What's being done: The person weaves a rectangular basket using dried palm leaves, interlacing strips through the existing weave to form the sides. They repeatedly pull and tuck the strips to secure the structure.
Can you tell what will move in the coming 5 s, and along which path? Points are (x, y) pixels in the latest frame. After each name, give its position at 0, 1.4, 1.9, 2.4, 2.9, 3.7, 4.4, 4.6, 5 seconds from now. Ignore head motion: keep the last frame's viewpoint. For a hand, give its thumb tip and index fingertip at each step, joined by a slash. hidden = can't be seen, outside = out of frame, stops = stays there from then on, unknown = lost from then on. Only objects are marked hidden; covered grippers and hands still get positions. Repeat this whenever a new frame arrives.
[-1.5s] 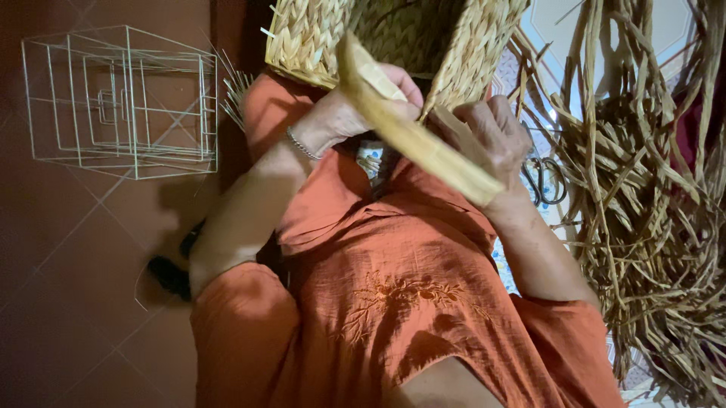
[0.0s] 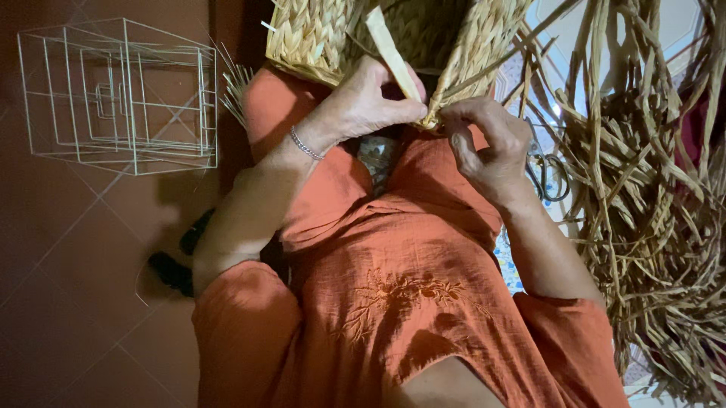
flat dried palm leaf strip: (380, 28) (376, 27) (389, 28) (370, 40) (365, 56) (383, 57) (405, 79) (430, 118) (495, 180)
left hand: (421, 111)/(419, 100) (413, 109)/(415, 106) (419, 113)/(421, 107) (422, 112)/(421, 103) (423, 130)/(420, 112) (427, 123)/(423, 109) (428, 109)/(419, 93) (429, 107)/(423, 84) (419, 111)/(412, 99)
right hand: (457, 118)/(454, 113) (449, 117)/(449, 122) (447, 109)/(459, 106) (453, 112)/(451, 107) (438, 117)/(445, 114) (470, 146)/(477, 150) (469, 159)/(473, 167) (530, 209)/(532, 217) (573, 241)/(579, 246)

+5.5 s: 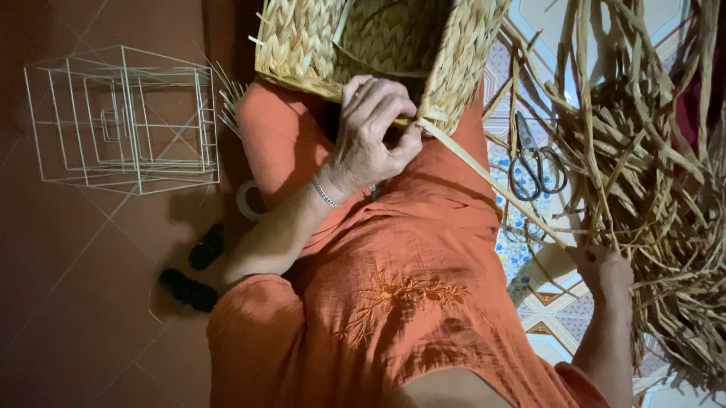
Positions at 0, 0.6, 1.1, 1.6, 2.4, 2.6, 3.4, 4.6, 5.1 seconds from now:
woven rectangular basket: (381, 48) (390, 50) (386, 51) (384, 50) (385, 44) (387, 42) outside outside outside
flat dried palm leaf strip: (497, 186) (447, 143) (446, 144) (456, 147) (377, 132) (359, 113) outside outside outside
left hand: (411, 124)/(404, 114) (423, 119)/(408, 104) (428, 138)/(428, 115) (416, 126)/(415, 120) (371, 87)/(368, 88) (346, 72)/(348, 80) outside outside outside
right hand: (559, 242)/(577, 245) (445, 148)/(446, 150) (446, 149)/(454, 156) (469, 152)/(473, 163) (421, 136)/(480, 73) (430, 124)/(480, 66) outside outside outside

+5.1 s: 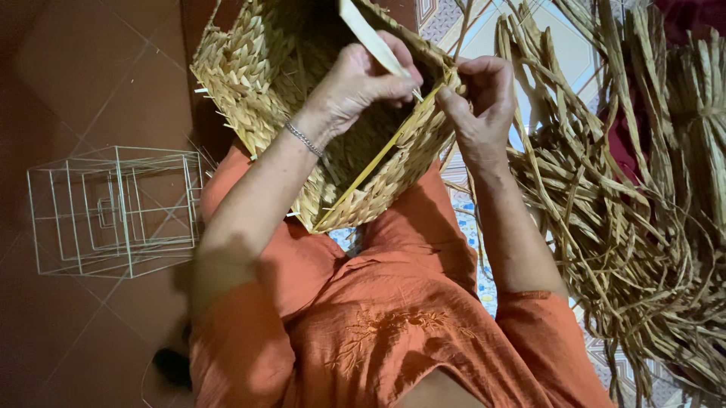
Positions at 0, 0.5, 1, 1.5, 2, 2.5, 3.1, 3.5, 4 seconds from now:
woven rectangular basket: (335, 100) (328, 101) (323, 102) (322, 101) (320, 101) (322, 97) (324, 93) (333, 100) (325, 101)
flat dried palm leaf strip: (354, 17) (353, 12) (356, 18) (349, 16) (341, 19) (445, 113) (467, 174) (471, 169) (475, 160)
left hand: (413, 76)/(404, 57) (423, 78)/(401, 52) (421, 84)/(411, 64) (422, 84)/(421, 65) (424, 84)/(420, 62) (423, 83)/(424, 67) (427, 98)/(428, 79) (430, 105)/(428, 90) (428, 105)/(425, 91)
right hand: (444, 91)/(469, 68) (441, 91)/(465, 69) (438, 92)/(464, 71) (437, 95)/(454, 81) (434, 99)/(449, 92) (517, 201)/(519, 201) (506, 252)/(524, 247) (461, 137)/(458, 148) (488, 162)/(489, 176)

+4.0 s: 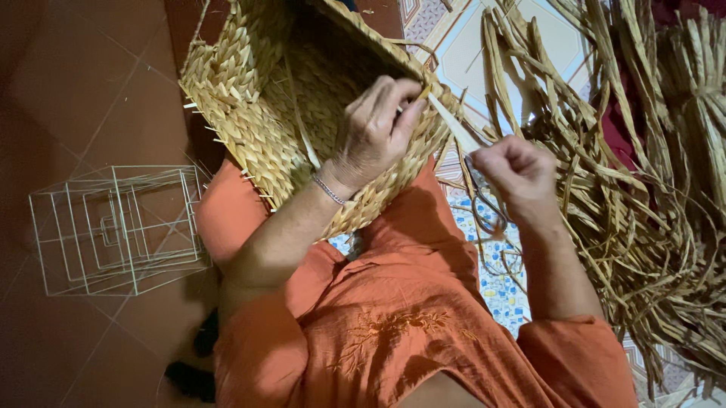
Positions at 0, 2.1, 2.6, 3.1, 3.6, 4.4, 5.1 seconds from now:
woven rectangular basket: (320, 104) (319, 117) (316, 120) (316, 118) (316, 121) (314, 119) (324, 116)
flat dried palm leaf strip: (472, 153) hidden (283, 43) (305, 38) (322, 43) (460, 160) (435, 145)
right hand: (484, 154)/(487, 167) (427, 109)/(444, 95) (430, 106)/(446, 92) (425, 108)/(450, 106) (429, 113)/(439, 108) (502, 242)/(516, 245) (438, 154)/(444, 158)

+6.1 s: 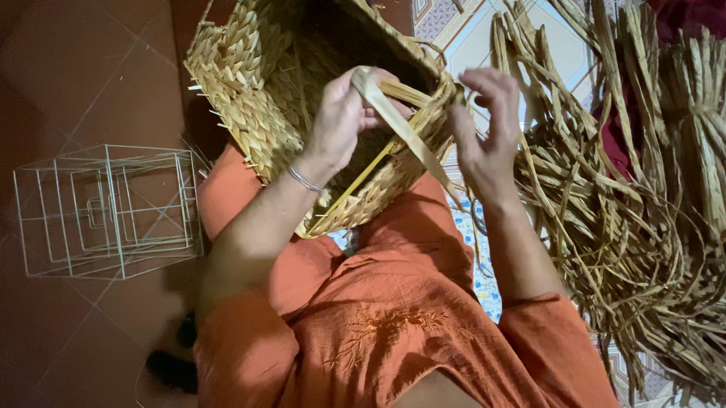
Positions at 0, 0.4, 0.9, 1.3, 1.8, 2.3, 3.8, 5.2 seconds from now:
flat dried palm leaf strip: (377, 97) (290, 52) (292, 59) (293, 64) (251, 75) (250, 61) (373, 37) (435, 154)
left hand: (372, 77)/(390, 84) (219, 21)/(228, 14) unknown
right hand: (454, 105)/(456, 88) (427, 111)/(449, 72) (423, 118)/(453, 75) (422, 125)/(458, 74) (425, 122)/(457, 74) (422, 125)/(464, 81) (432, 128)/(441, 129) (432, 166)/(443, 175)

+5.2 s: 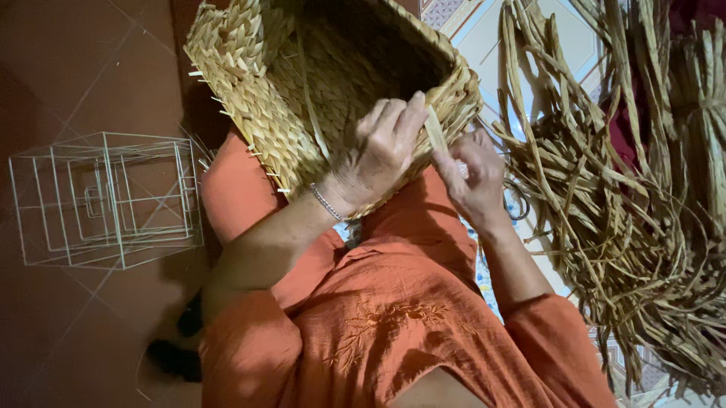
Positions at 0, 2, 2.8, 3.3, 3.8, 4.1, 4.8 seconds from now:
woven rectangular basket: (331, 95) (335, 47) (334, 30) (337, 21) (334, 30) (330, 35) (330, 35)
flat dried palm leaf strip: (439, 142) outside outside outside outside (300, 9) (437, 50)
left hand: (418, 121)/(419, 100) outside outside (436, 18)/outside (435, 18)/outside (439, 22)/(433, 14) (421, 12)/(427, 13)
right hand: (436, 154)/(448, 164) (454, 49)/outside (455, 24)/outside (453, 22)/outside (450, 41)/(474, 24) (460, 30)/(461, 44) (540, 136)/(535, 141)

